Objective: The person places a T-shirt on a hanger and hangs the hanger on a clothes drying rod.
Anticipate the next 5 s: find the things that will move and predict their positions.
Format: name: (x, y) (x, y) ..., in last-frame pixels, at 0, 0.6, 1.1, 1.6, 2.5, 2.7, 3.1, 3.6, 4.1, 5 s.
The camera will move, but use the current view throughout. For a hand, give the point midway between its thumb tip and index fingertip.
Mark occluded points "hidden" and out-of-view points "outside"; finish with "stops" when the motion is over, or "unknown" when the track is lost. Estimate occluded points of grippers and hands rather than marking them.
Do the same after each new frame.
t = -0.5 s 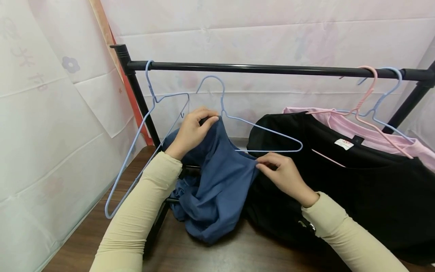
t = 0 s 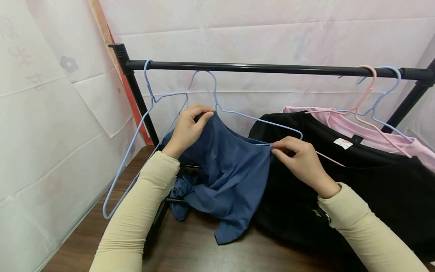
dark blue T-shirt: (226, 174) (227, 175) (230, 174) (230, 174) (232, 173) (232, 171) (231, 170) (233, 172) stops
right hand: (267, 150) (273, 162) (284, 155) (279, 148) (265, 135) (261, 131) (249, 132) (271, 122) (273, 133) (258, 123)

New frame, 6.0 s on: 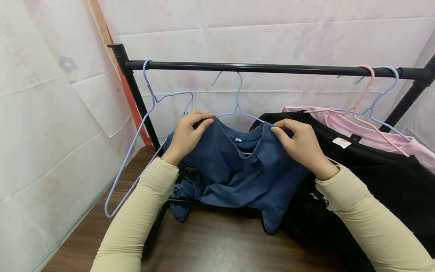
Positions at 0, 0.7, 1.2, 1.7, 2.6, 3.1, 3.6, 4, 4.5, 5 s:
dark blue T-shirt: (237, 171) (240, 171) (241, 170) (241, 171) (248, 172) (262, 165) (284, 165) (305, 163) hidden hidden
light blue wire hanger: (238, 114) (247, 114) (244, 113) (242, 114) (248, 117) (268, 107) (293, 99) (322, 92) hidden hidden
left hand: (208, 118) (200, 120) (198, 119) (198, 121) (194, 146) (175, 158) (157, 159) (154, 153) stops
right hand: (267, 128) (277, 132) (284, 137) (290, 141) (302, 147) (325, 141) (355, 138) (386, 137) unknown

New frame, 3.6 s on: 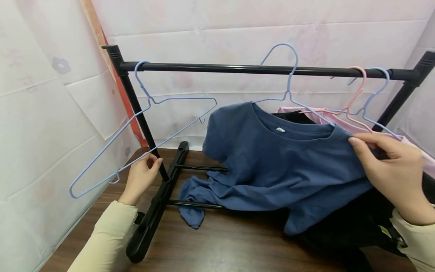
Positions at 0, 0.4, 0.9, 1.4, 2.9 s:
dark blue T-shirt: (280, 165) (300, 163) hidden hidden (312, 180)
light blue wire hanger: (288, 100) (316, 93) hidden hidden (327, 116)
left hand: (153, 161) (150, 155) (150, 152) (150, 153) (145, 150)
right hand: (349, 138) (378, 137) unknown

